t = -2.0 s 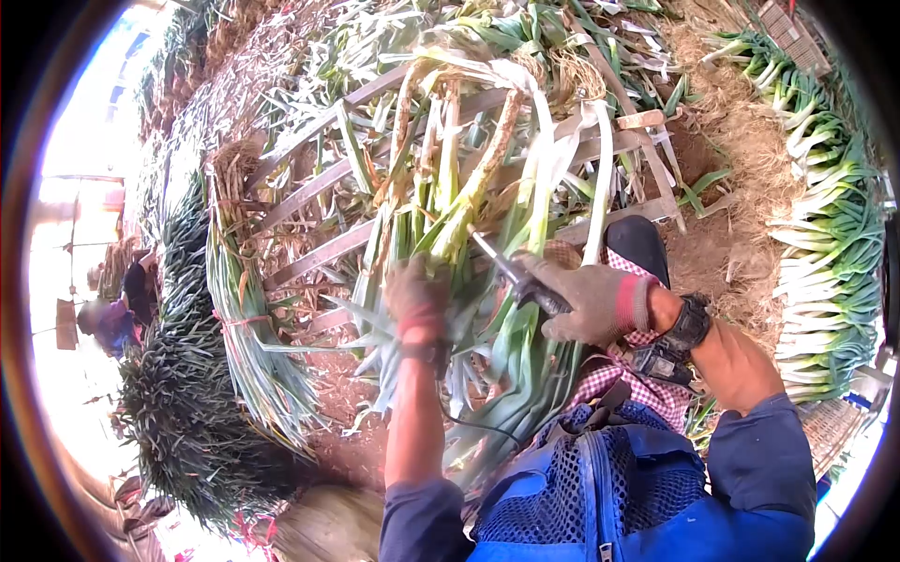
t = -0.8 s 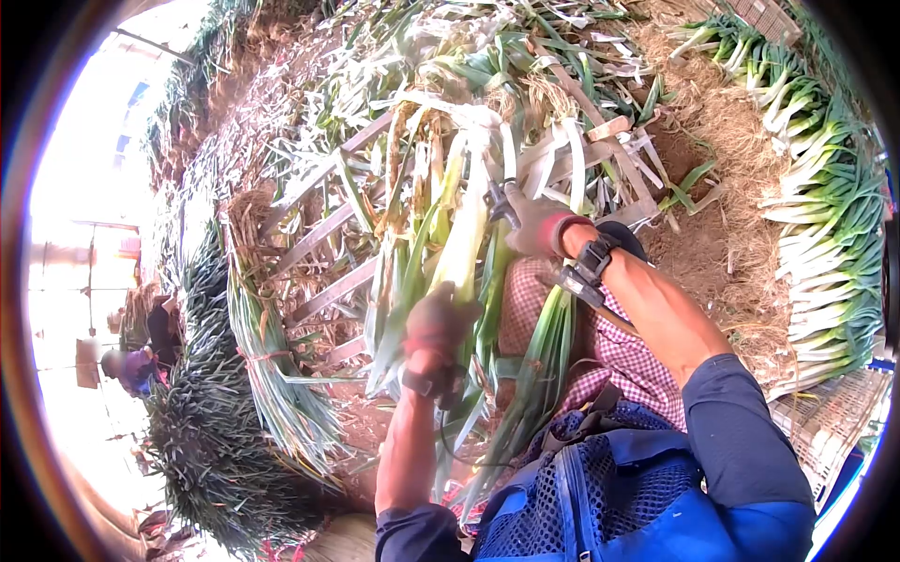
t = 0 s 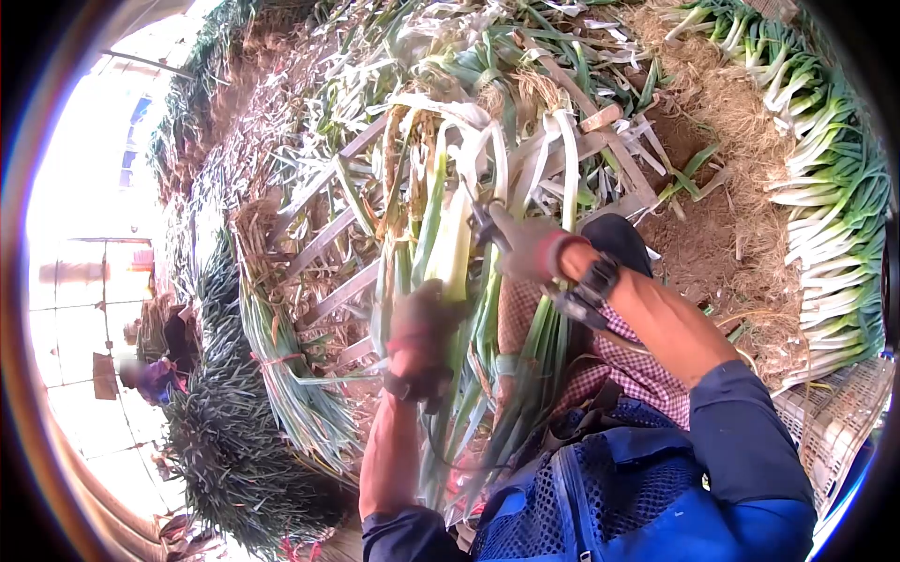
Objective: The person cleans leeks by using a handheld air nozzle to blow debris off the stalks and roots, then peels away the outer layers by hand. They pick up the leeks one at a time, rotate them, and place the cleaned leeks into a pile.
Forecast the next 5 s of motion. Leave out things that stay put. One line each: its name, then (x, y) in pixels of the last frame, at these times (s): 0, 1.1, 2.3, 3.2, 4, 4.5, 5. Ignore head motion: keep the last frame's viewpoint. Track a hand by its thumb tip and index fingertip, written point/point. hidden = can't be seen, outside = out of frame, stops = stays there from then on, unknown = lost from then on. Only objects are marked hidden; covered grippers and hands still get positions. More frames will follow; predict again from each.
black air nozzle gun: (484, 225) (507, 247) (531, 250) (530, 248) (530, 250) (527, 257) (515, 269)
leek with white stalk: (447, 267) (382, 291) (496, 249) (494, 257) stops
peeled green leek leaves: hidden hidden (429, 241) (375, 143) (418, 94) stops
left hand: (468, 304)/(445, 289) (386, 314)/(393, 283) (512, 274)/(487, 251) (339, 95)/(311, 90) (423, 175)/(424, 175) (431, 238)/(409, 232) (429, 217)/(421, 225)
right hand: (508, 260)/(501, 210) (536, 271)/(514, 218) (552, 282)/(539, 221) (556, 282)/(537, 220) (560, 288)/(540, 227) (562, 291)/(541, 226) (553, 306)/(529, 246)

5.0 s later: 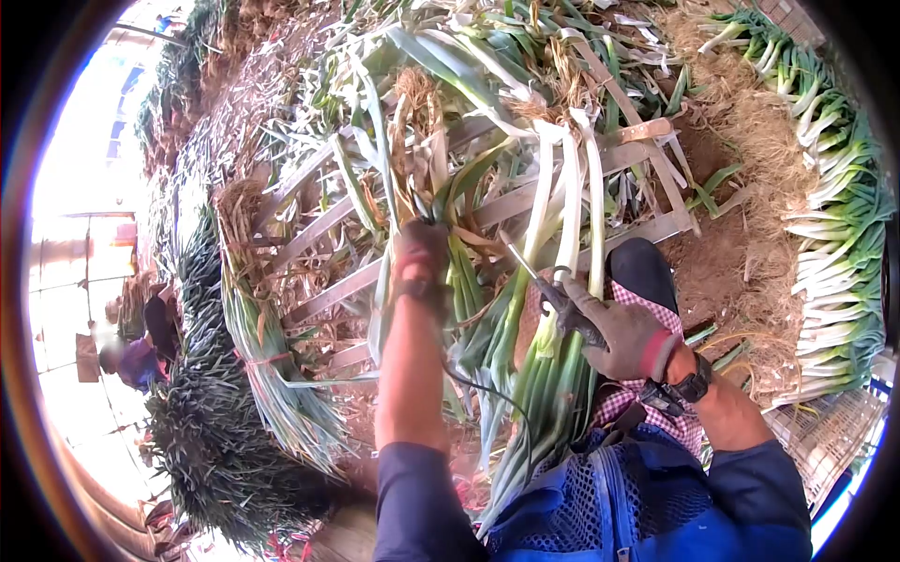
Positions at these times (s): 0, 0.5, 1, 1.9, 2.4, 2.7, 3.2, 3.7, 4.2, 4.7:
black air nozzle gun: (557, 299) (520, 293) (477, 215) (500, 223) (524, 231) (513, 257) (512, 273) (503, 280) (457, 292) (419, 259)
leek with white stalk: (458, 260) (458, 260) (444, 245) (472, 286) (490, 324) (412, 299) stops
left hand: (446, 219)/(435, 227) (400, 212)/(405, 215) (470, 259)/(440, 249) (493, 298)/(487, 302) (519, 315)/(504, 313) (462, 287)/(444, 282) (423, 233)/(425, 242) (380, 238)/(378, 238) (413, 272)/(406, 271) (404, 272)/(400, 262)
right hand: (595, 344)/(574, 275) (560, 327)/(537, 260) (506, 235)/(485, 181) (525, 248)/(508, 188) (541, 270)/(533, 195) (538, 294)/(525, 221) (544, 309)/(525, 241) (540, 317)/(517, 248) (488, 328)/(467, 262) (440, 286)/(428, 230)

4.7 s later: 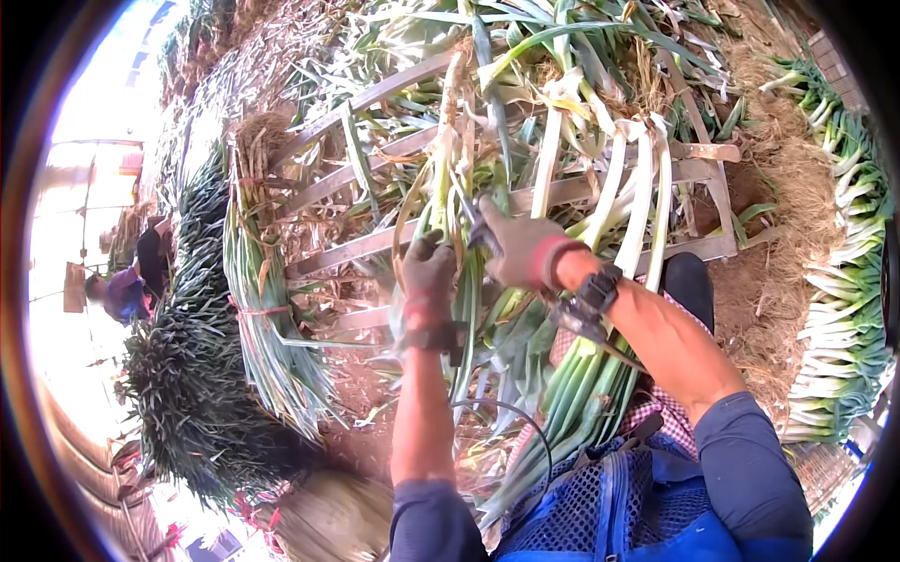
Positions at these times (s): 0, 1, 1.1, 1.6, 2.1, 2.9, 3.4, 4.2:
black air nozzle gun: (480, 228) (485, 201) (493, 202) (538, 314) (590, 299) (534, 179) (565, 240) (496, 247)
thick leek with white stalk: (437, 225) (454, 258) (456, 263) (447, 273) (516, 253) (518, 251) (558, 234) (558, 234)
left hand: (448, 239)/(443, 227) (463, 281)/(451, 267) (467, 284)/(453, 270) (467, 282)/(452, 274) (521, 254)/(512, 246) (524, 259)/(509, 253) (499, 244)/(490, 233) (471, 239)/(459, 236)
right hand: (499, 262)/(493, 198) (508, 230)/(500, 168) (510, 236)/(509, 170) (575, 355)/(552, 271) (611, 343)/(599, 260) (556, 222)/(544, 155) (585, 286)/(576, 209) (526, 281)/(509, 216)

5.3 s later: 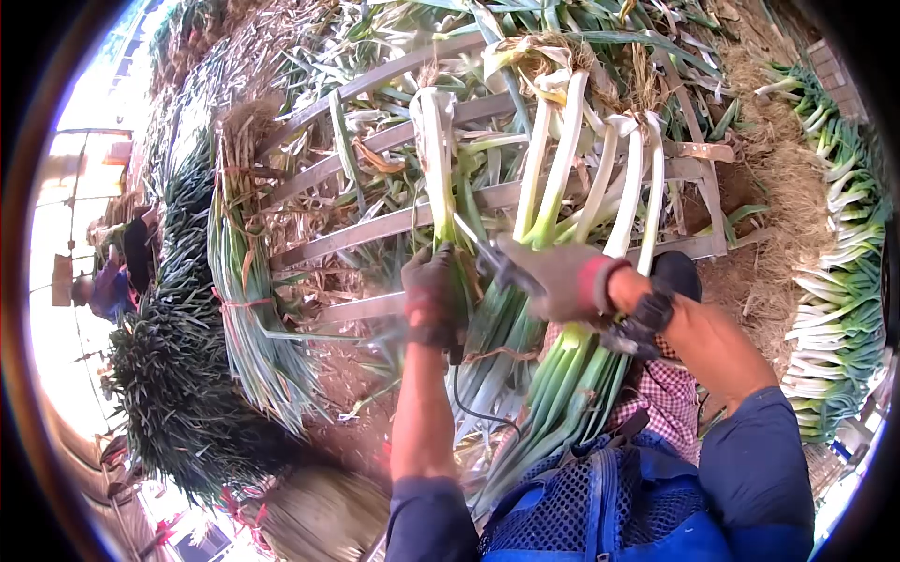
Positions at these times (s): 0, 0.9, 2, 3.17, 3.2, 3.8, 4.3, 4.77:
black air nozzle gun: (503, 267) (542, 286) (713, 242) hidden hidden hidden hidden hidden
thin leeks with white stalks: (444, 236) (427, 241) hidden hidden hidden hidden hidden hidden
bunch of cleaned leeks: hidden hidden (542, 196) (566, 235) (567, 226) (586, 369) (547, 429) (500, 447)
left hand: (445, 238)/(450, 239) (456, 243)/(450, 238) (566, 208)/(544, 183) (508, 283)/(526, 274) (516, 285)/(523, 271) (538, 409)/(525, 371) (537, 456)/(511, 424) (547, 480)/(455, 420)
right hand: (539, 301)/(511, 233) (577, 333)/(556, 257) (707, 238)/(724, 232) (593, 240)/(584, 227) (590, 241)/(578, 230) (645, 393)/(607, 338) (524, 463)/(528, 368) (473, 472)/(484, 383)

